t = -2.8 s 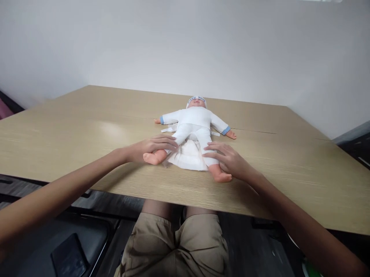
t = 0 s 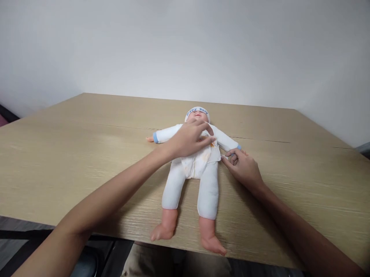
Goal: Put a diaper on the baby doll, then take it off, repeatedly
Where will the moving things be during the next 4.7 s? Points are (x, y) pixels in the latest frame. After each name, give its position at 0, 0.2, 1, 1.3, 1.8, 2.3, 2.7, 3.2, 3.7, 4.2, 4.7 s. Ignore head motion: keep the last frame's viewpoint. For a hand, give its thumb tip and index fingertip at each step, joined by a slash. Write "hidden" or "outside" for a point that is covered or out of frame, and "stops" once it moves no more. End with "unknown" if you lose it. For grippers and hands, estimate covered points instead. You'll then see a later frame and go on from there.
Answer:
white diaper with orange print: (197, 162) (198, 161) (197, 162) (197, 162) (196, 162) (197, 157) (189, 155) (183, 155) (190, 158) (190, 158) (192, 150)
left hand: (213, 136)/(210, 135) (219, 146)/(213, 141) (217, 154)/(212, 140) (216, 154)/(212, 140) (215, 153)/(212, 140) (202, 137)/(203, 129) (168, 149)/(162, 150) (166, 137)/(158, 147) (180, 130)/(179, 132) (181, 138)/(178, 140) (185, 172)/(185, 173)
right hand: (221, 155)/(227, 157) (223, 154)/(228, 157) (225, 152)/(231, 161) (225, 146)/(231, 154) (212, 145)/(211, 145) (215, 160)/(208, 142) (193, 147)/(190, 144) (178, 149)/(179, 142) (185, 137)/(180, 129) (190, 140)/(184, 132) (195, 172)/(200, 178)

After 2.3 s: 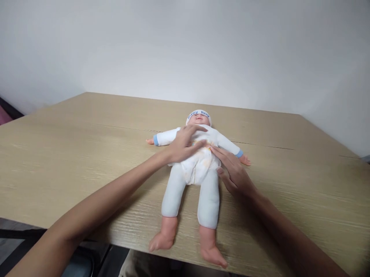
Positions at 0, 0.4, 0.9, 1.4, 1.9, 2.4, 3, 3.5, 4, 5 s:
white diaper with orange print: (198, 163) (190, 161) (184, 161) (191, 164) (190, 164) (193, 157) (197, 161) stops
left hand: (204, 143)/(205, 134) (168, 153)/(162, 154) (166, 141)/(158, 150) (181, 134)/(180, 137) (182, 142)/(179, 144) (184, 179)/(185, 179) (193, 179)/(179, 180) (187, 176)/(184, 177) (185, 177)/(180, 171) (187, 171)/(187, 169)
right hand: (216, 167)/(210, 148) (193, 153)/(191, 150) (178, 154)/(179, 147) (186, 141)/(181, 133) (191, 145)/(185, 137) (196, 180)/(200, 187) (202, 180)/(203, 178) (198, 188)/(198, 180) (200, 180)/(205, 176) (203, 179)/(206, 181)

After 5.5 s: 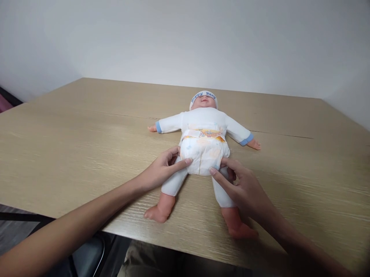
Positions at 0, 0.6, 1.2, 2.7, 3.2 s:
baby doll in white outfit: (203, 129) (203, 129) (203, 129) outside outside
white diaper with orange print: (202, 152) (204, 152) (204, 152) outside outside
left hand: (192, 159)/(193, 156) (190, 152)/(184, 156) (176, 149)/(177, 149) outside/(144, 236) outside
right hand: (211, 167)/(213, 170) (213, 163)/(217, 170) (231, 174)/(228, 162) (281, 204)/(265, 181) outside/(208, 276)

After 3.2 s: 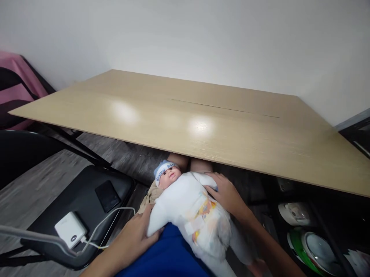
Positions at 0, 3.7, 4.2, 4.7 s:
baby doll in white outfit: (194, 206) (185, 200) (185, 199) (183, 203)
white diaper with orange print: (208, 227) hidden hidden (200, 165)
left hand: (157, 229)/(160, 209) (229, 232)/(233, 216) (227, 241)/(231, 222) (229, 244)/(228, 224)

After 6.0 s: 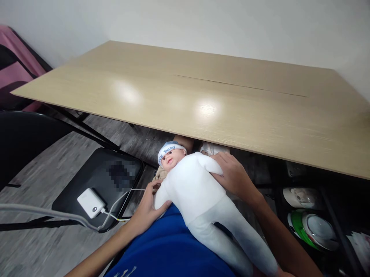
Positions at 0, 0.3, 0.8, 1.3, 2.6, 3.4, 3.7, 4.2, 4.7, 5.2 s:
baby doll in white outfit: (198, 196) (203, 203) (243, 194) (230, 147) (224, 98) (223, 81) (223, 80) (223, 76) stops
white diaper with orange print: (214, 149) (214, 149) (214, 149) (214, 149) (214, 149) (214, 149) (214, 149) (214, 149) (214, 149) (219, 169)
left hand: (169, 198)/(163, 181) (169, 205)/(168, 182) (196, 174)/(195, 152) (196, 131)/(194, 120) (195, 91)/(188, 87) (198, 80)/(194, 73) (195, 81)/(193, 70) (226, 83)/(227, 71) (210, 171)/(204, 172) (220, 170)/(213, 169)
right hand: (210, 168)/(207, 163) (218, 171)/(214, 163) (270, 165)/(272, 149) (258, 140)/(263, 135) (244, 101)/(252, 101) (243, 83)/(248, 83) (243, 84)/(251, 82) (274, 87)/(279, 69) (233, 177)/(235, 177) (224, 173)/(223, 177)

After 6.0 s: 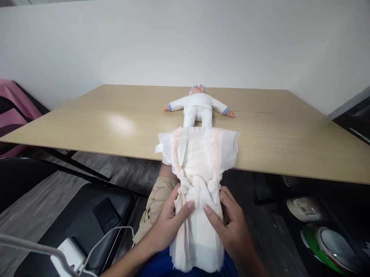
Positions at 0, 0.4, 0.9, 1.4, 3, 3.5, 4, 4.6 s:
white diaper with orange print: (198, 189) (196, 195) (193, 195) (196, 175) hidden (194, 128) stops
left hand: (193, 199)/(192, 180) (193, 197)/(194, 186) (190, 200)/(190, 198) (184, 139)/(206, 131) (211, 99)/(217, 92) (195, 121)/(202, 110) (174, 134)/(187, 133) (183, 137)/(186, 132)
right hand: (206, 201)/(209, 208) (213, 196)/(221, 184) (183, 167)/(189, 150) (185, 166)/(187, 150) unknown

